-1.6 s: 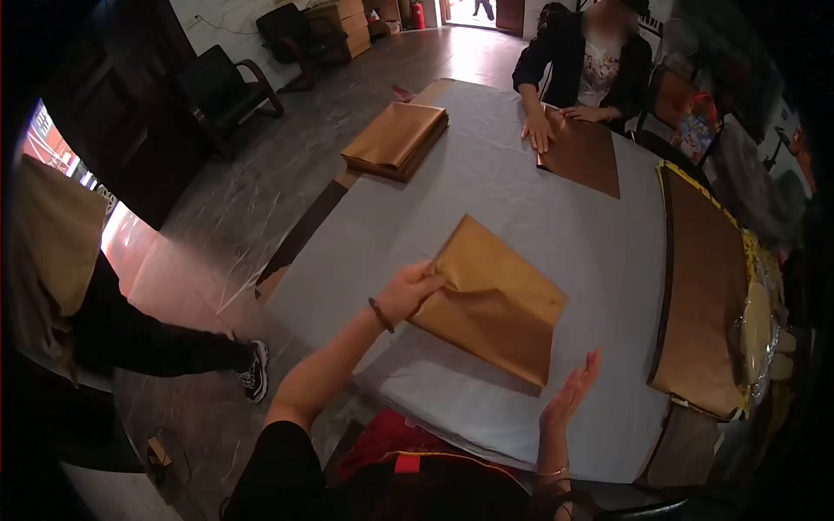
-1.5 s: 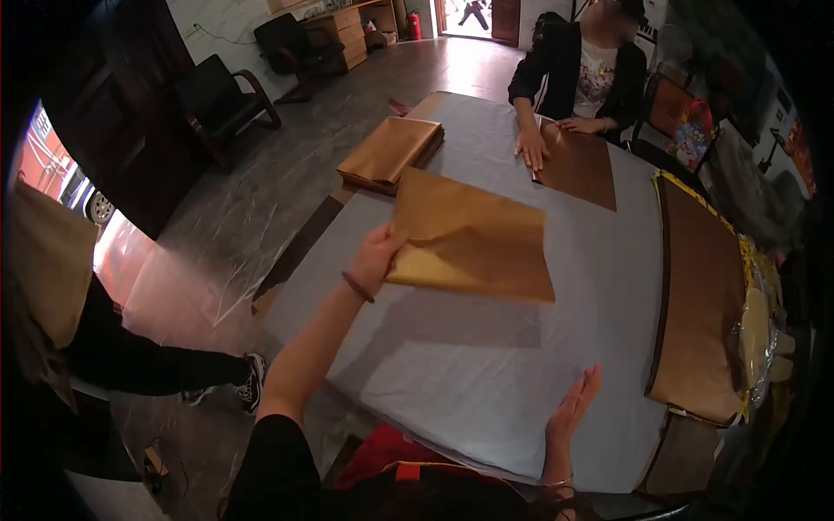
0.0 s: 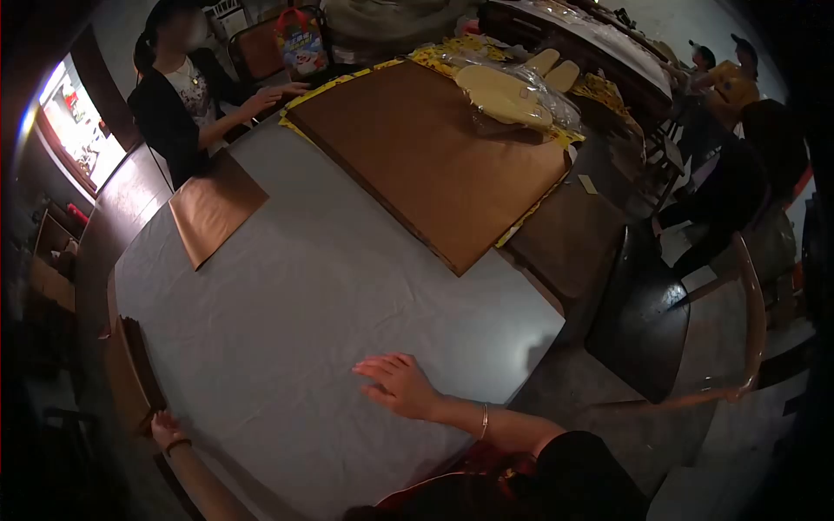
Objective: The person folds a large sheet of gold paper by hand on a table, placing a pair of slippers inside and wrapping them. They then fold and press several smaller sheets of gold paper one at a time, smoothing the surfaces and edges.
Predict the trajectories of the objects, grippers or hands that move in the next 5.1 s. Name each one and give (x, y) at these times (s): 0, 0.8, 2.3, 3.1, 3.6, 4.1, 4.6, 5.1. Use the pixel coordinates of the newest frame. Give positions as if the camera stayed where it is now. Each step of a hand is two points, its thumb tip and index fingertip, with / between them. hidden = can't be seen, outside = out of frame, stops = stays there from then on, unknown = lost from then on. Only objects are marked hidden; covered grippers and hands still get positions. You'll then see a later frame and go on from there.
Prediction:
left hand: (156, 412)/(158, 408) (399, 259)/(400, 253) (440, 217)/(438, 219) (441, 235)/(439, 219) (442, 219)/(440, 222) (442, 217)/(439, 223) (439, 234)/(436, 218) (437, 216)/(438, 219)
right hand: (366, 388)/(358, 370) (464, 257)/(461, 233) (471, 253)/(473, 236) (475, 226)/(477, 227) (475, 224)/(482, 207) (468, 248)/(471, 238) (471, 226)/(475, 227) (473, 216)/(474, 205)

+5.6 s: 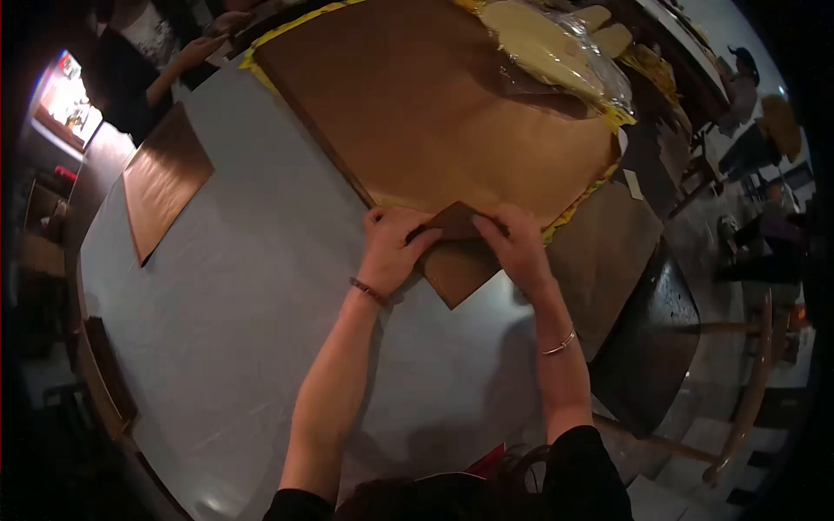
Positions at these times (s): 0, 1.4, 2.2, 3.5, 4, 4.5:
large gold paper sheet: (437, 124) (446, 116) (465, 117) (449, 114) (424, 120) (333, 247)
yellow slippers in clear plastic bag: (547, 52) (547, 52) (561, 54) (651, 123) stops
left hand: (438, 237)/(436, 219) (299, 253)/(316, 244) (355, 281)/(360, 275) (355, 281)/(362, 270) (332, 310)/(341, 303) (317, 401)/(321, 393)
right hand: (475, 222)/(476, 219) (467, 272)/(459, 222) (556, 70)/(552, 67) (625, 126)/(648, 123) (411, 343)/(390, 299) (376, 427)/(341, 415)

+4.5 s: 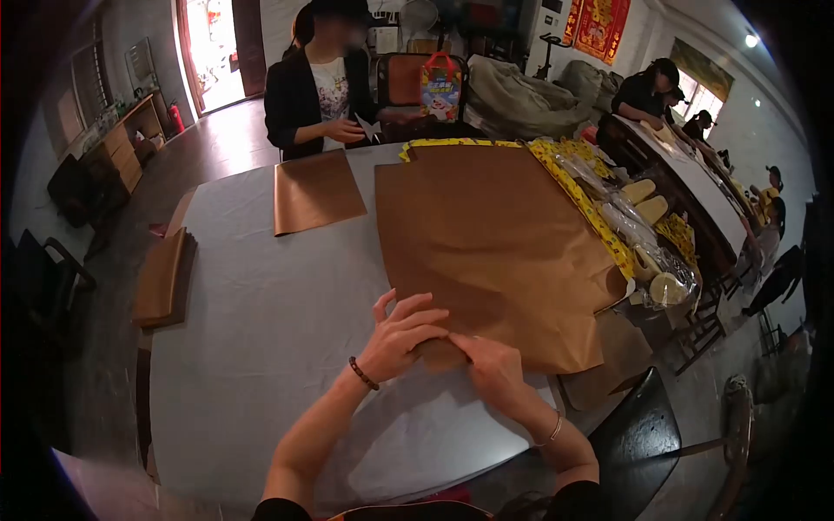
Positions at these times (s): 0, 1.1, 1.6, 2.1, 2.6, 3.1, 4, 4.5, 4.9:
large gold paper sheet: (489, 260) (367, 407) (363, 475) (352, 385) (360, 367) (362, 387) (365, 428) (360, 487) (347, 479)
left hand: (427, 342)/(442, 329) (343, 453)/(384, 436) (268, 459)/(302, 435) (173, 472)/(191, 458) (315, 520)/(325, 507) outside/(355, 519) outside outside outside
right hand: (463, 355)/(454, 335) (129, 198)/(167, 170) (557, 291)/(541, 280) (538, 321)/(527, 319) (540, 369)/(529, 364) (537, 379)/(533, 371) (538, 386)/(532, 378) (541, 467)/(525, 450) (503, 493)/(499, 472)

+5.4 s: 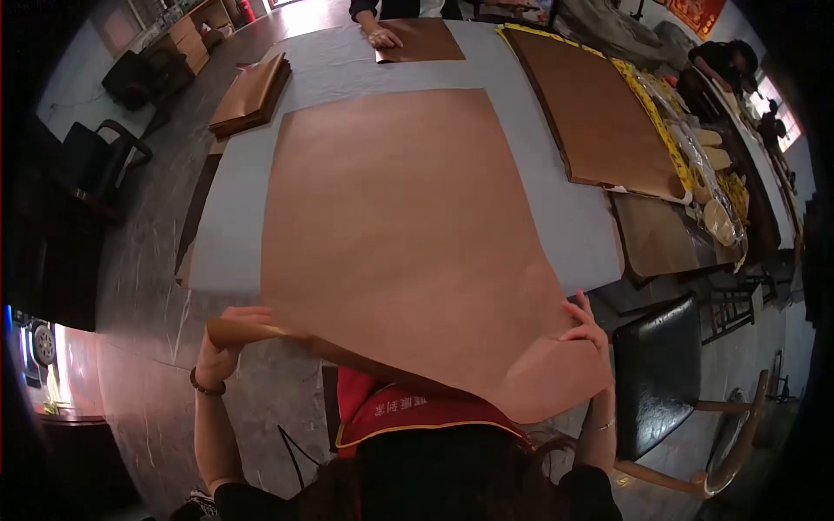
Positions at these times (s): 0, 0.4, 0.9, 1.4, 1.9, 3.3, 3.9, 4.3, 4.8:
large gold paper sheet: (397, 234) (390, 216) (405, 159) (408, 158) (390, 151) (411, 145) (403, 142) (383, 151) (372, 152)
left hand: (245, 328)/(262, 322) (236, 259)/(234, 233) (294, 132)/(301, 127) (307, 140)/(313, 141) (306, 116)/(309, 122) (296, 129)/(296, 132) (300, 124)/(300, 123) (299, 125)/(293, 118) (292, 127)/(282, 110)
right hand: (563, 339)/(560, 339) (592, 246)/(581, 242) (538, 144)/(533, 142) (515, 138)/(512, 139) (515, 140)/(512, 140) (503, 102)/(500, 107) (502, 103)/(502, 109) (506, 110)/(508, 117) (508, 109)/(507, 115)

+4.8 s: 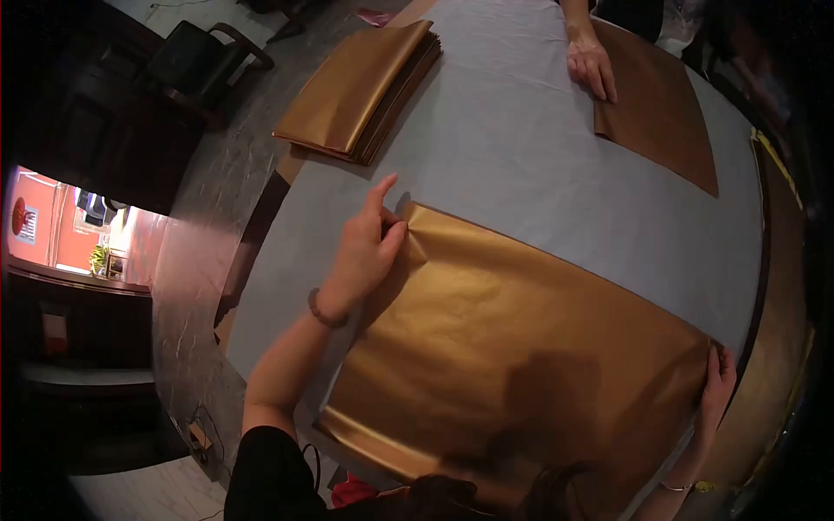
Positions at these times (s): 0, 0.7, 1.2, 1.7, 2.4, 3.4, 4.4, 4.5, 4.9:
large gold paper sheet: (515, 358) (513, 356) (514, 356) (518, 356) (586, 384) (593, 385) (536, 367) (532, 365) (527, 360)
left hand: (401, 224)/(392, 175) (405, 225)/(384, 161) (407, 223)/(386, 158) (406, 223)/(388, 158) (402, 220)/(393, 158) (397, 220)/(390, 162) (411, 217)/(416, 208) stops
right hand: (716, 350)/(710, 345) (719, 351)/(713, 343) (716, 351)/(710, 345) (716, 350)/(711, 350) (717, 351)/(715, 345) (716, 356)/(719, 359) stops

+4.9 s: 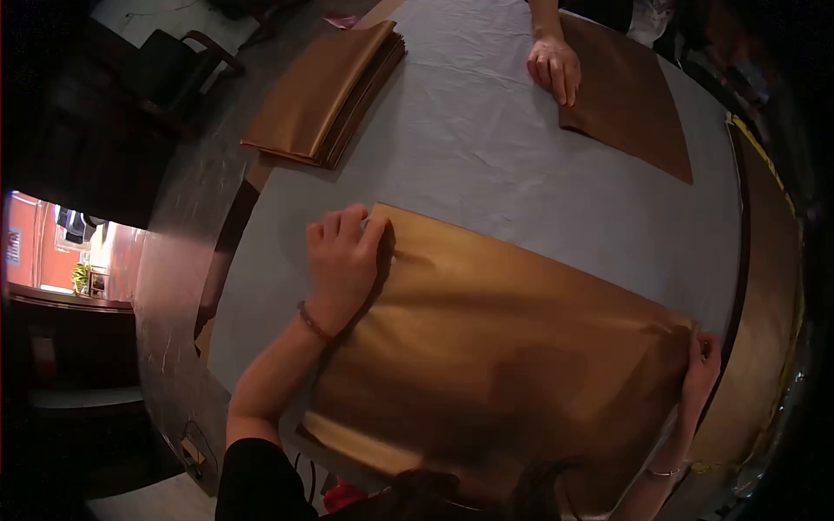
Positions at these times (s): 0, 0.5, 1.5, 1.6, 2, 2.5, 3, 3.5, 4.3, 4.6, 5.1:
large gold paper sheet: (502, 354) (524, 375) (531, 378) (530, 379) (540, 381) (544, 379) (537, 381) (531, 384) (526, 391) (496, 388) (476, 400)
left hand: (371, 233)/(382, 215) (421, 252)/(454, 251) (494, 316)/(500, 261) (492, 323)/(502, 270) (492, 342)/(510, 286) (491, 338)/(510, 285) (486, 336)/(512, 285) (490, 338)/(515, 289) (491, 332)/(517, 288) (491, 332)/(512, 282) (494, 339)/(515, 288)
right hand: (697, 338)/(697, 342) (698, 337)/(698, 342) (698, 337)/(697, 340) (698, 337)/(698, 339) (697, 340)/(702, 338) (544, 369)/(571, 317) (623, 375)/(663, 347) (534, 326)/(575, 278) (508, 365)/(548, 313) (477, 400)/(500, 353) (425, 490)/(414, 457)

